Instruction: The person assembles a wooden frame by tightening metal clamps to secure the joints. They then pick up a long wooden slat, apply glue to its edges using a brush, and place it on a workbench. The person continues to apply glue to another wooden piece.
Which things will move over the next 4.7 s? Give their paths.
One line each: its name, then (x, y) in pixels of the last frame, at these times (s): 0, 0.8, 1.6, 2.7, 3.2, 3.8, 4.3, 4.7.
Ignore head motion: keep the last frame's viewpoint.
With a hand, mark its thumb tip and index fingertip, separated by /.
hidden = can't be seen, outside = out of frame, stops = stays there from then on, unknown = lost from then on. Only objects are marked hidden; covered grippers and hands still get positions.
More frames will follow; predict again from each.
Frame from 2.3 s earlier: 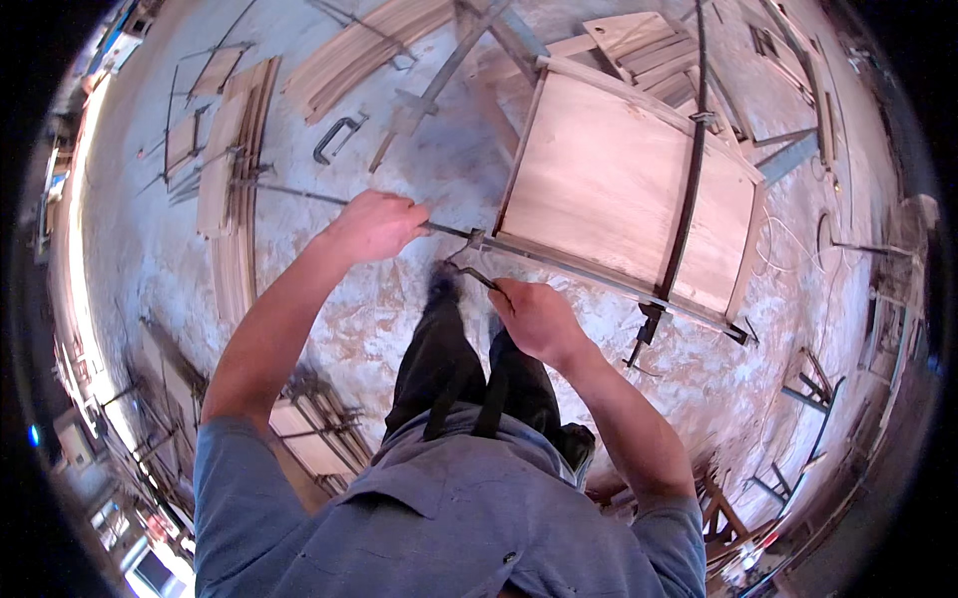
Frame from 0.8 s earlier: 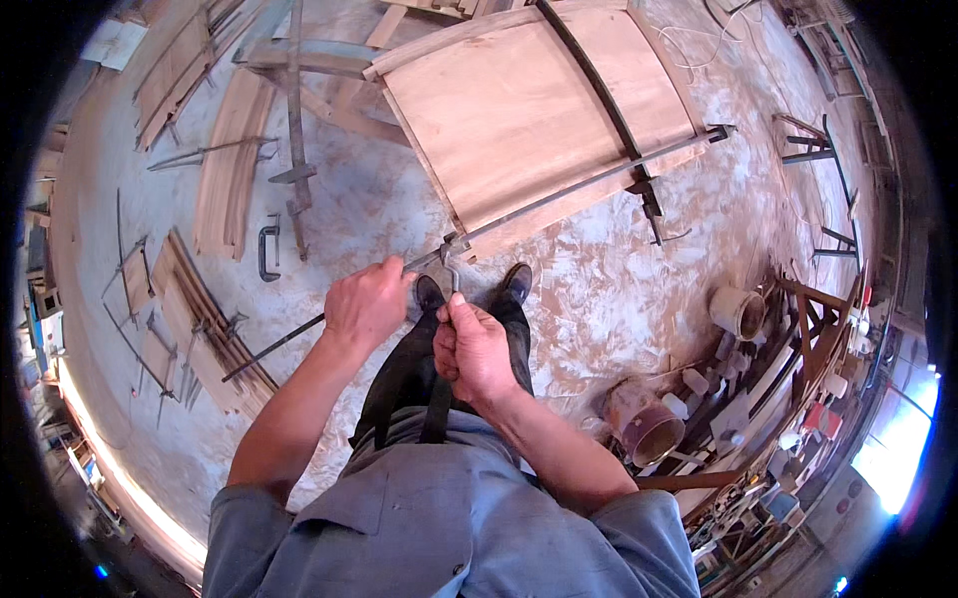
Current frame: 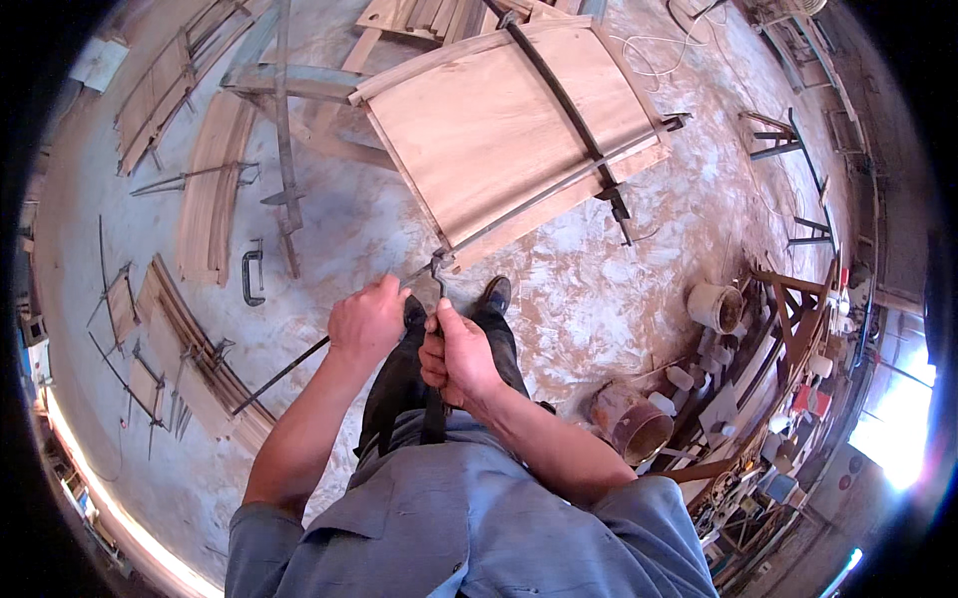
long steel bar clamp: (501, 220) (492, 218) (501, 218) (534, 201) (530, 203) (503, 235) (533, 214) (533, 208)
offset ring wrench: (443, 302) (603, 151) (576, 93) stops
left hand: (404, 293)/(386, 297) (389, 295)/(374, 297) (369, 319)/(366, 309) (338, 333)/(340, 317) (355, 327)/(353, 312) (375, 327)/(373, 315) (371, 330)/(367, 317) (454, 251)/(446, 197)
right hand: (442, 299)/(434, 327) (591, 130)/(590, 145) (673, 106)/(666, 112) (691, 95)/(673, 103) (668, 143)/(653, 118) (670, 144)/(668, 134) (667, 141)/(672, 139) (665, 141)/(665, 142)

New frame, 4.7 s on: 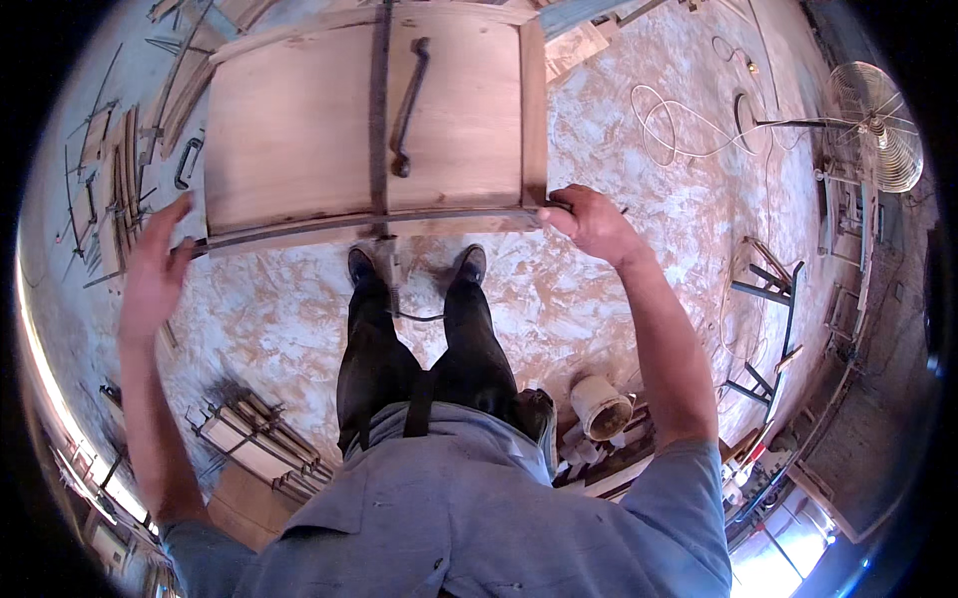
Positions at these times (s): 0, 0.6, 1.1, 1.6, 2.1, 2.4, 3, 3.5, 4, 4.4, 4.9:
left hand: (185, 245)/(188, 194) (477, 220)/(463, 214) (476, 221)/(462, 215) (476, 225)/(464, 219) (469, 224)/(466, 223) (470, 235)/(467, 225) (467, 238)/(467, 228) (468, 229)/(466, 213) (466, 225)/(462, 212) (461, 221)/(459, 205) (466, 221)/(454, 213)
right hand: (540, 213)/(559, 214) (569, 214)/(573, 192) (608, 203)/(602, 197) (599, 212)/(582, 197) (591, 267)/(597, 243) (602, 244)/(610, 232) (595, 190)/(590, 194) (596, 219)/(595, 202) (587, 225)/(587, 210) (577, 204)/(569, 206) (580, 190)/(567, 215)

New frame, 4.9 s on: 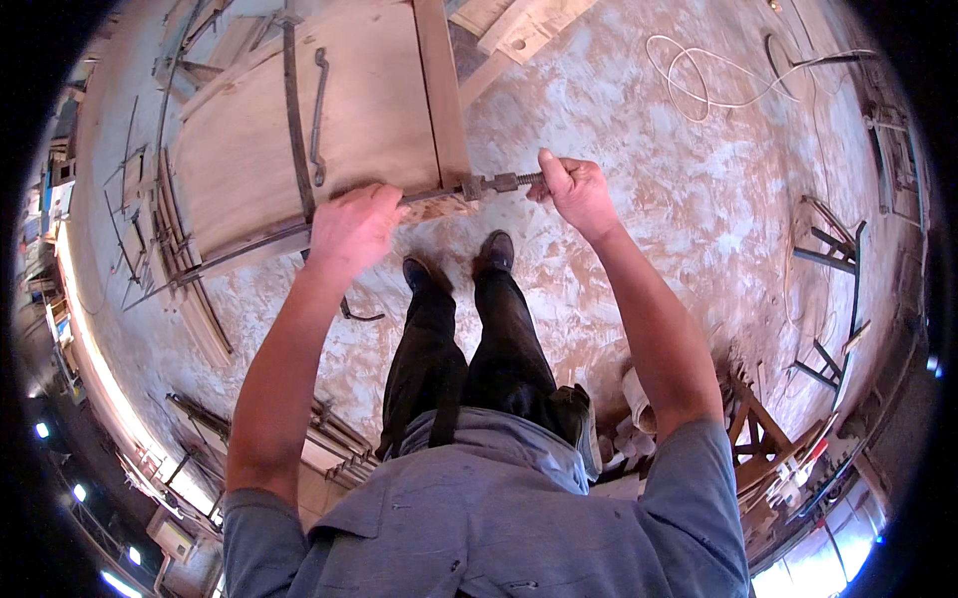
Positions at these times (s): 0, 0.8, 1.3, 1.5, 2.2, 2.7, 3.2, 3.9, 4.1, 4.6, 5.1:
long steel bar clamp: (266, 241) (222, 257) stops
offset ring wrench: (319, 115) (319, 115) (322, 92) (316, 96) (262, 88) (184, 339) (156, 464) (249, 412) (244, 416) (187, 482) (100, 466)
long steel bar clamp: (171, 75) (171, 75) (166, 37) (168, 47) (64, 126) hidden (83, 437) (146, 546) (157, 549) (172, 536) (145, 495)
left hand: (401, 213)/(388, 207) (183, 168)/(176, 156) (190, 136)/(186, 136) (185, 130)/(188, 134) (97, 175)/(100, 184) unknown
right hand: (538, 155)/(535, 187) (612, 145)/(618, 138) (365, 135)/(398, 105) (361, 127)/(386, 101) (338, 83)/(339, 91) (245, 290)/(253, 305) (184, 449)/(170, 449) (272, 388)/(282, 389) (268, 385)/(277, 389) (201, 458)/(214, 458) (103, 466)/(104, 452)

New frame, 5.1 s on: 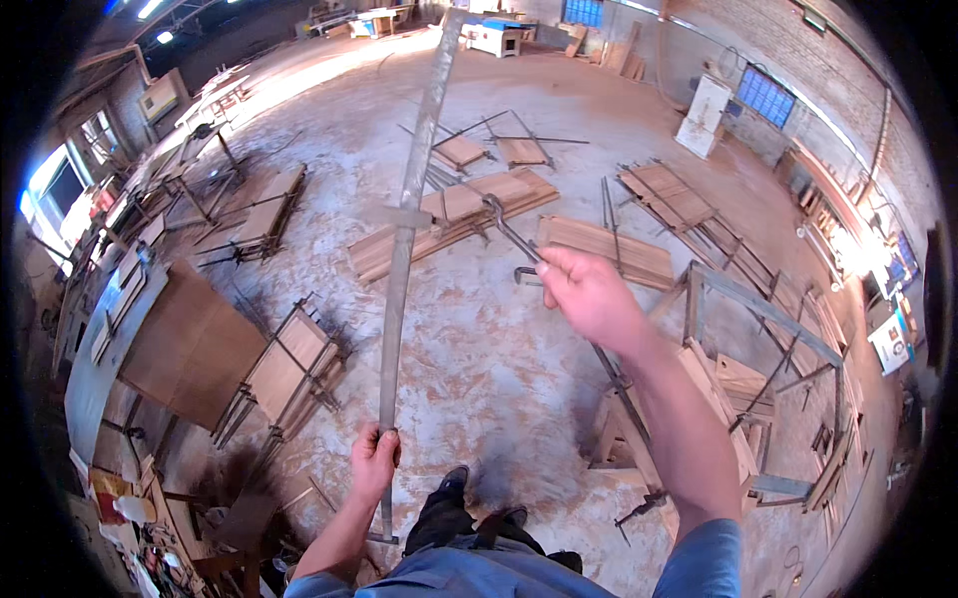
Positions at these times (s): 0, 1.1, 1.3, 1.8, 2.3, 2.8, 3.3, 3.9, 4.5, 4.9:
offset ring wrench: (542, 262) (584, 357) (568, 432) (622, 371) (496, 444) (590, 490) (643, 536) (709, 456) (699, 405) (715, 424)
long steel bar clamp: (400, 269) (495, 328) (515, 359) (554, 402) (526, 285) (560, 303) (623, 431) (710, 434) (701, 402) (700, 376)
left hand: (392, 431)/(393, 438) (422, 466)/(418, 467) (443, 470)/(439, 466) (476, 490)/(467, 506) (491, 367)/(486, 391) (486, 216)/(488, 144) (533, 310)/(557, 279) (642, 330)/(660, 326) (645, 305)/(655, 302) (654, 313)/(665, 309)
right hand: (542, 270)/(534, 265) (584, 362)/(589, 380) (564, 378)/(561, 398) (611, 375)/(608, 372) (487, 446)/(483, 434) (583, 482)/(590, 479) (653, 526)/(665, 529) (716, 461)/(724, 462) (709, 417)/(707, 418) (718, 426)/(722, 420)

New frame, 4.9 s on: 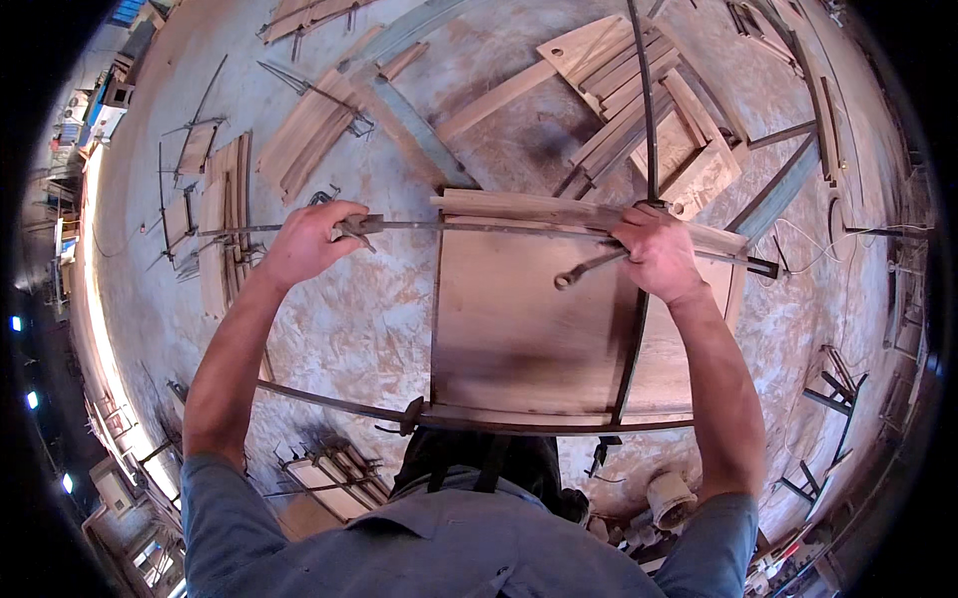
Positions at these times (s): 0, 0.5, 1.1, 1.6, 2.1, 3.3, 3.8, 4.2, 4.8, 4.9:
offset ring wrench: (617, 256) (606, 272) (583, 257) (598, 249) (561, 231) (573, 230) (572, 227) (589, 233) stops
long steel bar clamp: (516, 229) (556, 247) (572, 240) (515, 218) (559, 215) (553, 214) (569, 221) (522, 209) stops
left hand: (356, 244)/(362, 213) (340, 233)/(335, 228) (364, 249)/(368, 220) (401, 227)/(395, 198) (403, 212)/(403, 188) (411, 220)/(414, 196) (412, 211)/(415, 189) (416, 214)/(423, 181) (408, 214)/(442, 200) (412, 219)/(436, 210)
right hand: (625, 253)/(623, 240) (614, 268)/(612, 248) (597, 256)/(608, 248) (609, 239)/(608, 231) (590, 230)/(590, 224) (596, 228)/(599, 225) (589, 229)/(595, 226) (598, 233)/(602, 224) stops

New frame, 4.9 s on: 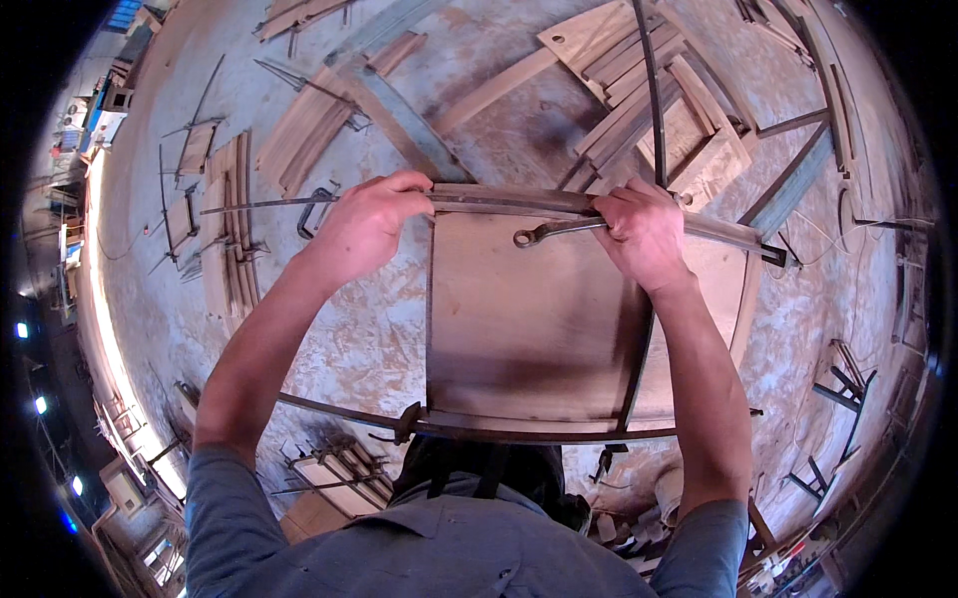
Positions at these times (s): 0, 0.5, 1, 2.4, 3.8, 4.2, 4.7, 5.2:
offset ring wrench: (591, 224) (593, 223) (595, 221) (434, 253) (352, 269) (424, 154) (461, 171) (474, 191)
long steel bar clamp: (516, 202) (518, 203) (505, 202) (482, 202) stops
left hand: (399, 218)/(424, 208) (405, 215)/(377, 175) (373, 222)/(393, 175) (363, 212)/(357, 204) (366, 214)/(350, 209) (389, 217)/(368, 207) (410, 225)/(379, 211) (412, 223)/(379, 211)
right hand: (600, 224)/(609, 220) (599, 225)/(611, 219) (598, 222)/(612, 217) (440, 267)/(462, 270) (346, 285)/(355, 285) (449, 137)/(433, 142) (474, 174)/(482, 167) (481, 198)/(501, 191)

